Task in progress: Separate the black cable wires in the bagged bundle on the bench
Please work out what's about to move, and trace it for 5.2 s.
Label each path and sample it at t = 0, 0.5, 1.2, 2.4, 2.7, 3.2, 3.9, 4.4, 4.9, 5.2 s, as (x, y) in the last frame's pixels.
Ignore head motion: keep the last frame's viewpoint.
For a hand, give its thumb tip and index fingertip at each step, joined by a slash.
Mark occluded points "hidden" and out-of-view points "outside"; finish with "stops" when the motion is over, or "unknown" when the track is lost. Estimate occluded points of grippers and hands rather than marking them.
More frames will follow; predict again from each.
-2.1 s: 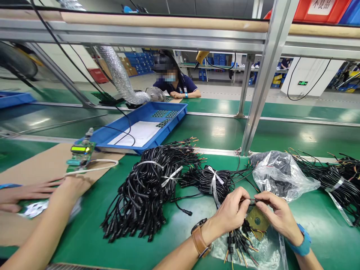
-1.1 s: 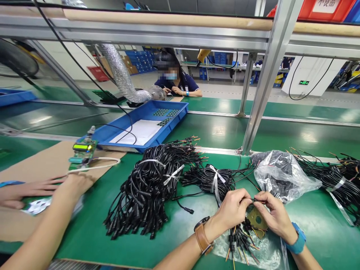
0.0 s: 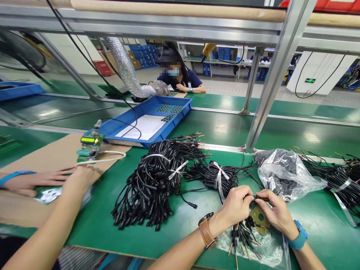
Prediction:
small black connector cap: hidden hidden hidden hidden hidden hidden (275, 192) (274, 188) (264, 199) (262, 202)
left hand: (251, 197)/(251, 202) (250, 199)/(249, 206) (249, 199)/(250, 203) (250, 198)/(252, 201) (252, 201)/(252, 203) (252, 203)/(254, 205) (257, 214)/(249, 221) (254, 199)/(254, 200) (247, 204)/(249, 208) (247, 204)/(247, 208)
right hand: (258, 200)/(257, 199) (255, 202)/(253, 203) (256, 202)/(255, 202) (266, 197)/(264, 189) (279, 184)/(275, 183) (276, 185)/(275, 188) (277, 183)/(275, 181) (277, 182)/(275, 179) (267, 195)/(266, 199) (264, 199)/(264, 206)

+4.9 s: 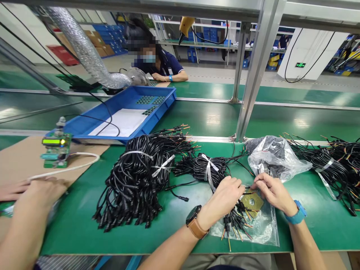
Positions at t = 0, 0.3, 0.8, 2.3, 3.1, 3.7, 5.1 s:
small black connector cap: (254, 186) (251, 189) (250, 189) (255, 183) (254, 183) (252, 182) (246, 188)
left hand: (238, 192)/(240, 195) (238, 191)/(239, 195) (237, 193)/(237, 196) (245, 184)/(249, 187) (244, 184)/(248, 187) (242, 186)/(243, 187) (238, 186)/(241, 192)
right hand: (257, 182)/(255, 185) (253, 186)/(254, 192) (252, 185)/(252, 192) (257, 182)/(253, 180) (255, 184)/(252, 181) (252, 185)/(250, 181) (245, 191)/(244, 190)

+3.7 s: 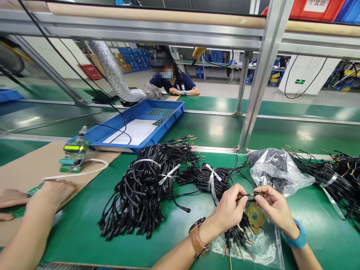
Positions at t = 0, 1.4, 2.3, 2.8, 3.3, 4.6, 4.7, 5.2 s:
small black connector cap: (255, 194) (249, 200) (249, 200) (250, 198) (247, 201) hidden hidden hidden
left hand: (245, 198)/(245, 199) (241, 198)/(244, 204) (242, 199)/(244, 204) (244, 199)/(246, 202) (241, 202)/(243, 206) (244, 218)/(244, 214) (247, 209)/(248, 208) (246, 176)/(246, 173)
right hand: (255, 197)/(253, 193) (248, 203)/(247, 203) (249, 204)/(249, 205) (250, 202)/(248, 201) (247, 206)/(245, 206) (269, 186)/(269, 180) (268, 185)/(268, 184) (270, 182)/(267, 179)

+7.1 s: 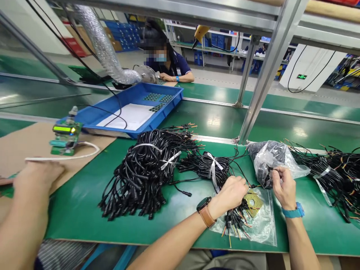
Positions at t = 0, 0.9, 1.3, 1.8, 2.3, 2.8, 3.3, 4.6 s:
black cable with stripped wire ends: (253, 187) (250, 190) (253, 188) (259, 197) (251, 184) (249, 184) (248, 184) hidden
small black connector cap: (272, 174) (253, 191) (263, 181) (258, 180) (254, 183) (251, 184) (250, 185) hidden
left hand: (242, 193)/(242, 196) (241, 192)/(242, 194) (249, 193)/(249, 194) (260, 197)/(260, 199) (249, 183)/(250, 189) (248, 185)/(250, 185) (246, 186)/(246, 190) (246, 193)/(248, 192)
right hand: (274, 173)/(273, 172) (253, 188)/(255, 194) (265, 177)/(263, 178) (261, 180)/(257, 179) (257, 185)/(252, 183) (253, 186)/(250, 183) (252, 188)/(248, 187) unknown

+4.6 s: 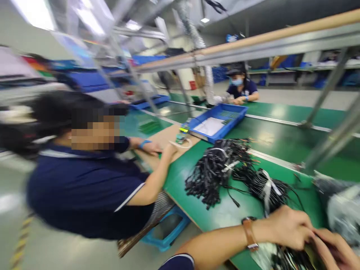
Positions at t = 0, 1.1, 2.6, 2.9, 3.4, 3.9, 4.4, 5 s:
black cable with stripped wire ends: hidden (312, 229) (309, 231) (308, 232) (316, 231) (314, 233) (321, 236) hidden
small black connector cap: hidden (318, 233) (313, 235) (312, 236) (320, 236) (318, 237) (329, 242) hidden
left hand: (310, 241)/(312, 241) (307, 229)/(309, 234) (301, 227)/(305, 235) (301, 227)/(305, 236) (310, 229)/(313, 235) (304, 229)/(307, 235) (309, 230)/(311, 237) (307, 228)/(310, 232)

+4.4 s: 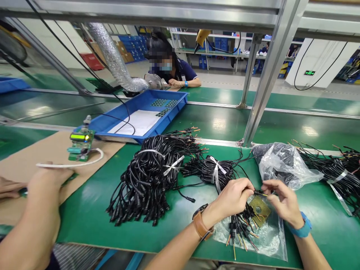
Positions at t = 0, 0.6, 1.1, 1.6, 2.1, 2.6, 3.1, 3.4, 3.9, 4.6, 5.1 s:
small black connector cap: hidden hidden hidden hidden (277, 178) (262, 194) (258, 194) (266, 192) (258, 194) (261, 190) (266, 185)
right hand: (268, 191)/(265, 187) (273, 179)/(271, 177) (273, 179)/(271, 179) (274, 178)/(273, 180) (275, 178)/(274, 175) (266, 192)/(263, 201) (261, 192)/(261, 203) (266, 184)/(268, 198) (262, 187)/(260, 198) (264, 187)/(261, 187) (267, 185)/(265, 182)

